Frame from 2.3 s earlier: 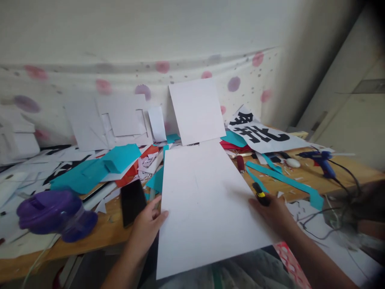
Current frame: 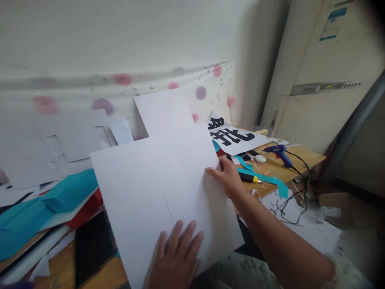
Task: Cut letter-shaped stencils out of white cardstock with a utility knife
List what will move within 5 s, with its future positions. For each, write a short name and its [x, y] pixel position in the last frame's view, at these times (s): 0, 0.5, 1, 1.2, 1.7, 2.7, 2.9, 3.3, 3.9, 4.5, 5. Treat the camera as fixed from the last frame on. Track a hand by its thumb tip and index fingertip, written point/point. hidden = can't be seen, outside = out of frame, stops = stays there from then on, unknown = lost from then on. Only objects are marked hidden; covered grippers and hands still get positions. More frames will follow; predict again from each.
large white cardstock sheet: [165, 201] [169, 211] [170, 221] [169, 223] [168, 221] [160, 197] [159, 196] [159, 198] [160, 210] [160, 219] [169, 182]
left hand: [200, 256]/[202, 235] [171, 200]/[166, 180] [178, 173]/[167, 156] [180, 173]/[167, 156] [180, 175]/[170, 158] [181, 149]/[178, 125] [179, 144]/[178, 122] [177, 144]/[176, 122] [195, 198]/[195, 167] [196, 201]/[199, 173] unknown
right hand: [206, 167]/[212, 164] [203, 176]/[208, 173] [202, 185]/[206, 182] [203, 185]/[207, 182] [205, 189]/[204, 179] [201, 199]/[221, 168] [201, 194]/[221, 164] [200, 194]/[218, 164] [203, 191]/[211, 185] [202, 197]/[205, 187] [218, 176]/[218, 170]

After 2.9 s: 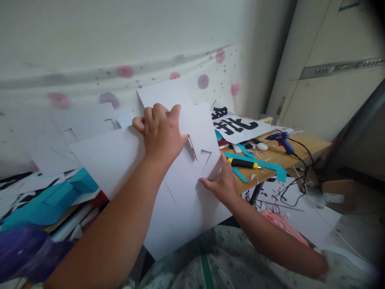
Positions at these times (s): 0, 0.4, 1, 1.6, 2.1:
large white cardstock sheet: [165, 178] [165, 180] [167, 190] [167, 198] [174, 167]
left hand: [181, 132]/[180, 111] [179, 132]/[178, 112] [197, 181]/[197, 153] [198, 184]/[201, 160] unknown
right hand: [202, 178]/[221, 151] [201, 177]/[218, 151] [204, 175]/[212, 170] [204, 180]/[206, 172] [218, 161]/[219, 156]

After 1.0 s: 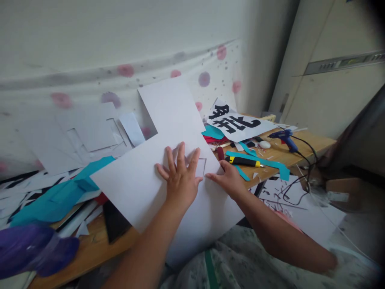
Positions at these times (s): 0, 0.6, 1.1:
large white cardstock sheet: [168, 189] [169, 196] [175, 166]
right hand: [206, 173]/[213, 168] [205, 179]/[208, 170] [219, 159]/[220, 154]

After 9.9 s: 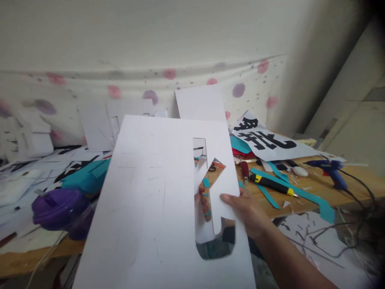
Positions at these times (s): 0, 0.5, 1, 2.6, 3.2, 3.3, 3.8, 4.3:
large white cardstock sheet: [168, 197] [213, 172] [217, 181] [210, 182] stops
yellow and black utility knife: [272, 185] [272, 185] [272, 185] [265, 176] [281, 172] [282, 174] [227, 198] [212, 227]
white hook-shaped letter cutout: hidden hidden [176, 205] [210, 220] [201, 226] [199, 229] [186, 241] [186, 252]
right hand: [222, 197]/[213, 191] [256, 158]/[252, 163] [242, 164]/[243, 166] [258, 179]/[256, 168] [278, 181]/[276, 167] [276, 183]/[275, 171] [261, 204]/[231, 192] [230, 269]/[217, 222]

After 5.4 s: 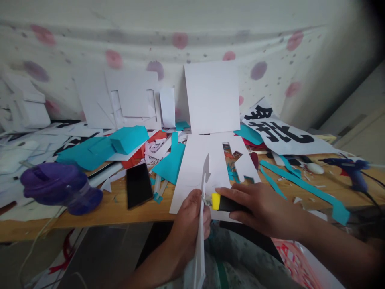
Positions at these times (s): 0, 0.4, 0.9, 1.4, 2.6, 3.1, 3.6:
yellow and black utility knife: [230, 205] [231, 201] [230, 196] [233, 199] [235, 192] [241, 191] [239, 170]
white hook-shaped letter cutout: [200, 233] [200, 232] [198, 232] [195, 227] [200, 229] [195, 229] [167, 204]
left hand: [206, 188]/[203, 203] [208, 188]/[206, 206] [208, 196]/[209, 204] [204, 193]/[208, 207] [209, 195]/[212, 205] [205, 192]/[210, 200] [195, 195]/[200, 201]
right hand: [229, 214]/[214, 191] [230, 210]/[215, 189] [230, 201]/[217, 182] [234, 208]/[218, 189] [237, 198]/[221, 182] [245, 202]/[227, 182] [225, 164]/[227, 154]

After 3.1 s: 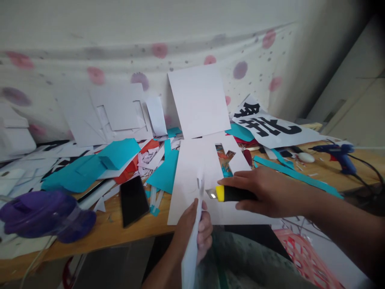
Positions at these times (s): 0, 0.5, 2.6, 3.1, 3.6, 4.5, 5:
yellow and black utility knife: [235, 193] [230, 172] [222, 215] [227, 203] [224, 226] [225, 220] [282, 195]
white hook-shaped letter cutout: [192, 241] [160, 219] [190, 250] [197, 227] [191, 214] [175, 218] [220, 237]
left hand: [199, 200]/[206, 207] [187, 205]/[193, 211] unknown
right hand: [239, 205]/[221, 186] [215, 169]/[217, 158] [208, 212]/[210, 196] [211, 200]/[215, 186] [211, 237]/[206, 204] [210, 227]/[209, 213] [260, 192]/[258, 182]

